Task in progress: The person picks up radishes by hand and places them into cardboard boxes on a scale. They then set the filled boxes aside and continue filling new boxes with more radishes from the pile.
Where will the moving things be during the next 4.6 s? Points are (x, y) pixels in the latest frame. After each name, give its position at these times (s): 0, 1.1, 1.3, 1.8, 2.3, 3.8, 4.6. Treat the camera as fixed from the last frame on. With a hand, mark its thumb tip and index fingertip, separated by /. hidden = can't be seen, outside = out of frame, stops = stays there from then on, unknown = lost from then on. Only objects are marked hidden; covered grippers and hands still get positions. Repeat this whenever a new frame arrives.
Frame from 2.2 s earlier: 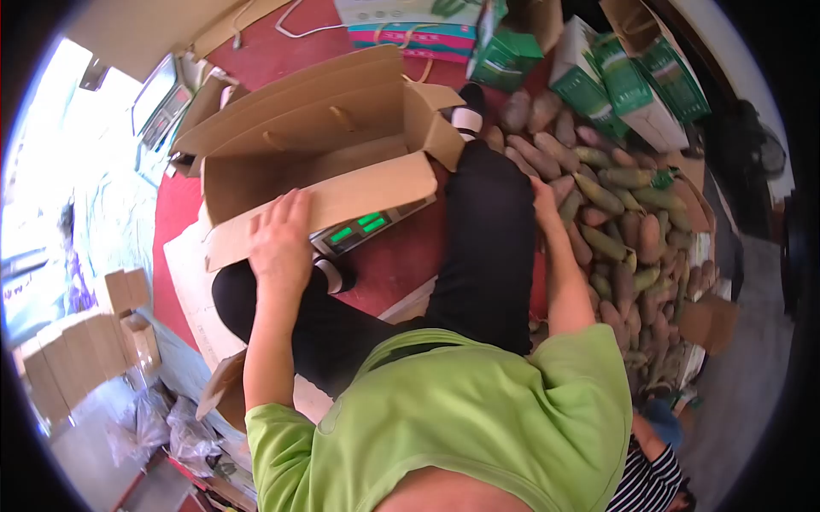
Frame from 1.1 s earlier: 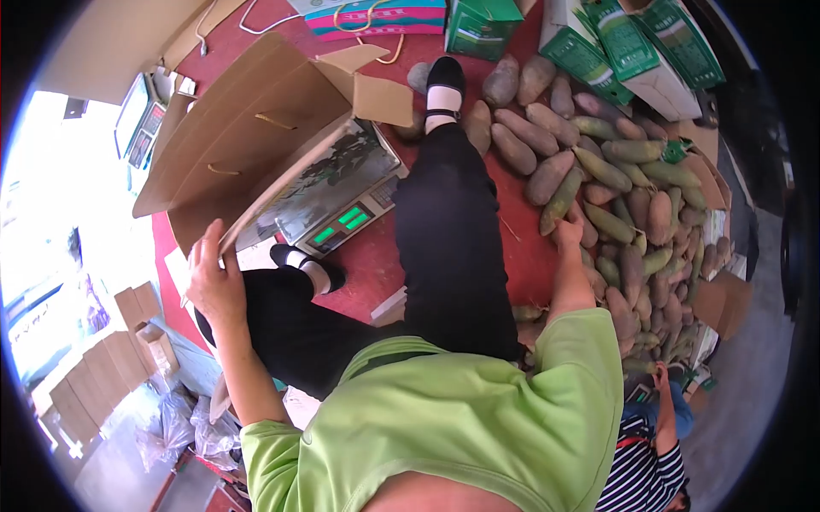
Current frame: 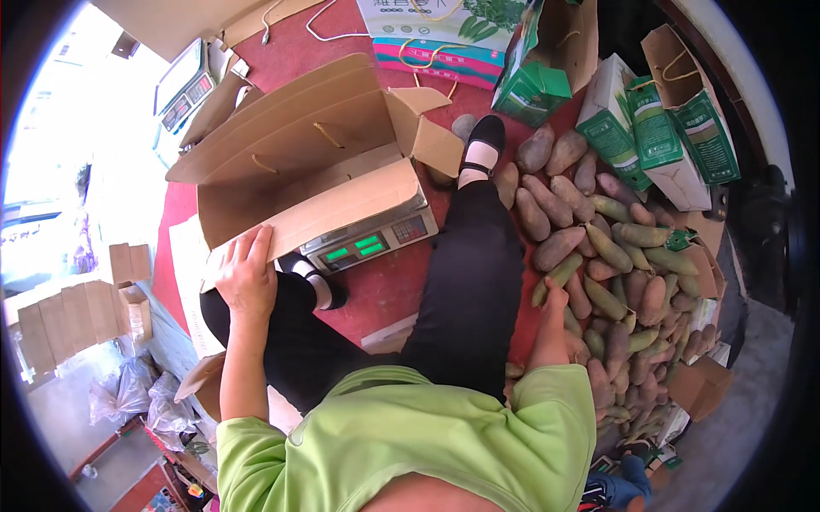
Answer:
green radish: (557, 278) (329, 140) (304, 174) (336, 184) hidden hidden hidden
right hand: (545, 278)/(550, 278) (394, 160)/(380, 106) (347, 179)/(332, 142) (363, 150)/(353, 131) (551, 295)/(553, 290) (537, 370)/(538, 374) (595, 346)/(579, 355)

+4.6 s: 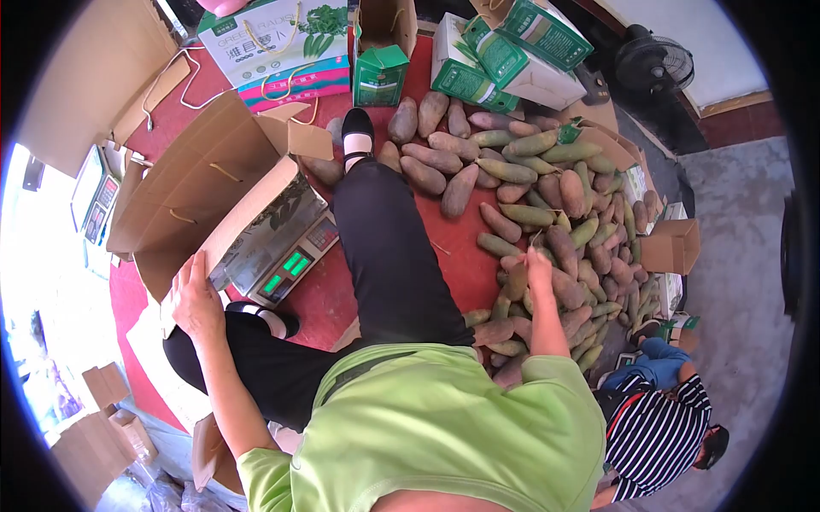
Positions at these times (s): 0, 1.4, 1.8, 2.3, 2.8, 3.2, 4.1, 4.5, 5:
green radish: (516, 279) hidden hidden (507, 292) (507, 288) (504, 281) (472, 174) (241, 124) hidden
right hand: (532, 247)/(523, 262) (395, 121)/(386, 127) (481, 273)/(482, 276) (503, 298)/(512, 295) (494, 293)/(516, 286) (488, 293)/(501, 283) (486, 169)/(489, 152) (248, 97)/(250, 72) (370, 113)/(365, 108)

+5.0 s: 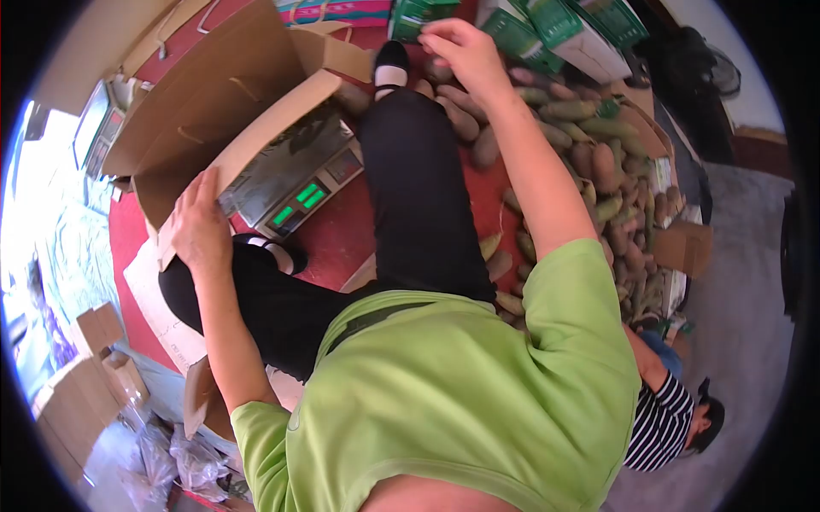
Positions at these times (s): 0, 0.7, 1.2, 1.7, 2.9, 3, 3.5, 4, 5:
green radish: (489, 246) (481, 253) (482, 245) (486, 230) (234, 135) stops
brownish radish: (498, 265) (498, 265) (498, 265) (498, 265) (498, 265) (498, 265) (498, 265) (491, 252) (374, 11)
right hand: (428, 36)/(423, 31) (496, 236)/(497, 233) (497, 218)/(497, 213) (492, 208)/(489, 198) (363, 21)/(353, 17) (432, 53)/(424, 47) (506, 261)/(514, 256) (473, 257)/(474, 261) (404, 55)/outside

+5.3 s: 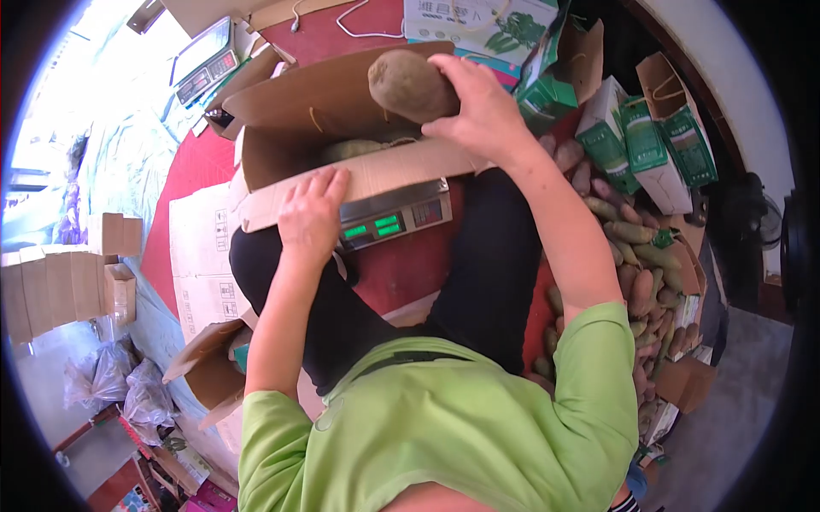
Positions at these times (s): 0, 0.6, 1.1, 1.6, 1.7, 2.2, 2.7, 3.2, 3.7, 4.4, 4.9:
brownish radish: (413, 86) (319, 117) (313, 157) hidden hidden hidden hidden hidden hidden hidden hidden
green radish: (523, 387) (523, 387) (523, 387) (523, 387) (523, 387) hidden hidden hidden (530, 338) (495, 84) (366, 133)
right hand: (433, 125)/(434, 65) (356, 137)/(344, 102) (455, 101)/(452, 85) (555, 306)/(557, 301) (542, 340)/(545, 336) (502, 372)/(508, 365) (508, 389)/(509, 375) (508, 378)/(514, 374) (543, 324)/(554, 312) (559, 74)/(565, 37) (502, 99)/(499, 84)

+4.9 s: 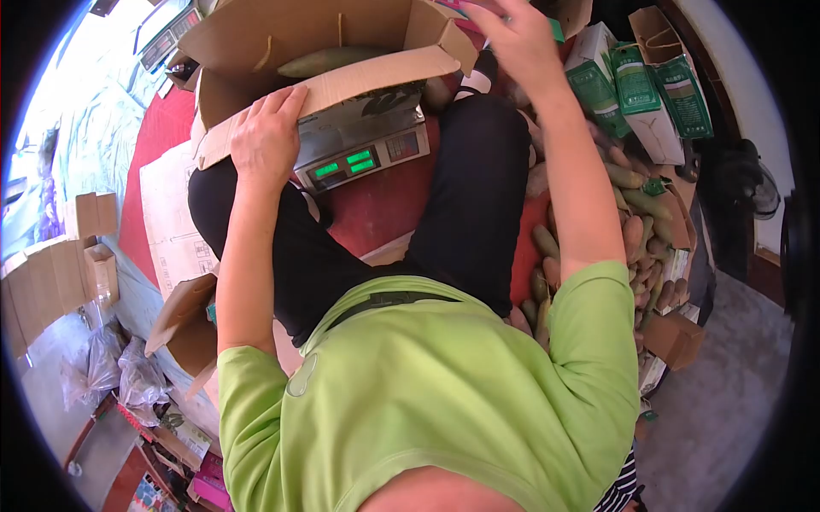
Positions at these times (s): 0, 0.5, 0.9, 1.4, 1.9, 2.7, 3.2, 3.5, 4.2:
brownish radish: hidden hidden hidden hidden hidden (538, 205) (573, 95) (468, 9) (256, 105)
left hand: (286, 112)/(302, 86) (292, 110)/(298, 85) (293, 104)/(295, 77) (294, 103)/(298, 76) (295, 102)/(299, 76) (285, 103)/(280, 78) (309, 121)/(299, 110) stops
right hand: (477, 5)/outside (515, 236)/(518, 231) (496, 322)/(501, 323) (489, 325)/(497, 324) (486, 325)/(495, 322) (523, 209)/(547, 195) (585, 109)/(611, 94) (461, 9)/outside (449, 1)/outside

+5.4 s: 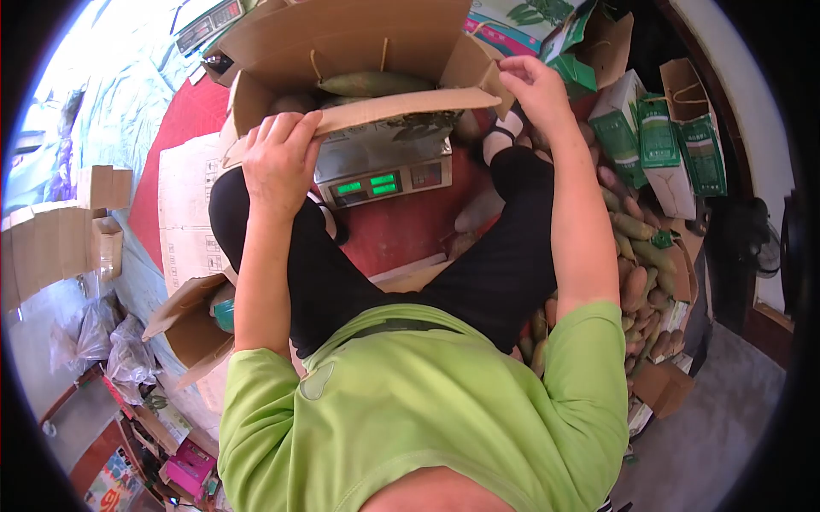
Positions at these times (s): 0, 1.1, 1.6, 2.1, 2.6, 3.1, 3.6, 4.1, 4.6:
large printed cardboard box with rope handles: (361, 92) (346, 87) (281, 91) (168, 198) (170, 240) (176, 223) stops
left hand: (318, 136)/(320, 115) (281, 131)/(284, 129) (187, 163)/(183, 164) (129, 267)/(130, 267) (149, 284)/(149, 281) (172, 251)/(166, 242) (325, 152)/(330, 130) (364, 155)/(368, 141) (371, 146)/(374, 136)
right hand: (502, 76)/(503, 64) (444, 6)/outside outside (152, 132)/(155, 121) (207, 134)/(214, 128) (435, 84)/(438, 78) (556, 120)/(560, 117) (652, 166)/(657, 164) (685, 129)/(695, 123)

